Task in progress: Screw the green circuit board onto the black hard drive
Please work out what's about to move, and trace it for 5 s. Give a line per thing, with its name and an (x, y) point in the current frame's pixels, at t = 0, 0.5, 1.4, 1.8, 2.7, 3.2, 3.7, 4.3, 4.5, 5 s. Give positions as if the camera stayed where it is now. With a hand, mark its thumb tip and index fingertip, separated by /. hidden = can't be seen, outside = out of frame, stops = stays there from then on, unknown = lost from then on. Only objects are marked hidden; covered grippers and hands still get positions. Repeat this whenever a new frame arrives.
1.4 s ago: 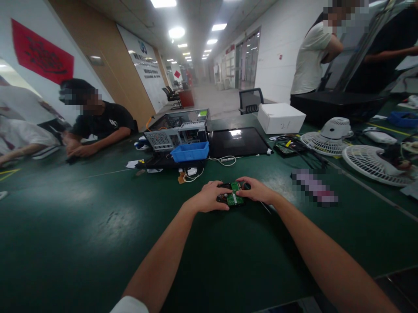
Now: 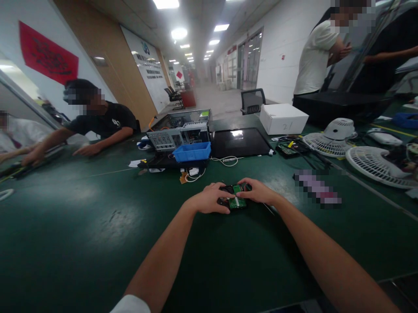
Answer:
dark-handled screwdriver: (263, 203) (263, 203) (263, 203) (263, 203) (263, 203) (263, 203) (263, 203) (241, 186) (238, 190) (231, 193)
left hand: (229, 212)/(235, 196) (220, 186)/(220, 180) (227, 177)/(227, 178) (225, 179)/(227, 178) (225, 173)/(226, 175) (234, 180)/(235, 178) (234, 180)/(235, 179) (233, 192)/(229, 183) (238, 203)/(233, 187) (237, 204)/(232, 190)
right hand: (237, 194)/(238, 185) (236, 195)/(238, 188) (237, 195)/(238, 188) (237, 195)/(238, 188) (237, 191)/(239, 186) (239, 181)/(240, 181) (236, 182)/(238, 183) (240, 185)/(239, 186) (240, 187)/(238, 188) (240, 190)/(237, 189)

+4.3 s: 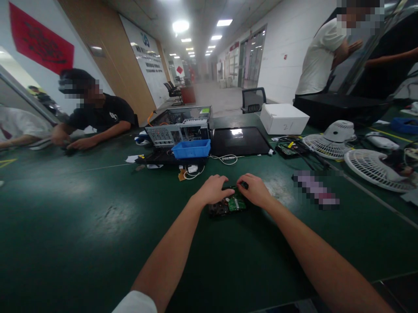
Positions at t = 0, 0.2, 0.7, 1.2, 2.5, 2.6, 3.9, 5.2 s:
dark-handled screwdriver: (244, 185) (240, 189) (233, 192) (232, 193) (248, 175) (249, 175) (246, 176) (246, 174)
green circuit board: (236, 201) (237, 202) (237, 203) (235, 205) (237, 192) stops
left hand: (233, 190)/(229, 181) (237, 202)/(232, 186) (236, 203)/(231, 188) (235, 203)/(232, 188) (249, 217)/(249, 198) (250, 219)/(249, 199) (250, 220)/(250, 199) (245, 217)/(245, 200)
right hand: (240, 184)/(238, 184) (239, 185)/(237, 186) (240, 188)/(237, 187) (238, 190)/(236, 189) (246, 173)/(247, 161) stops

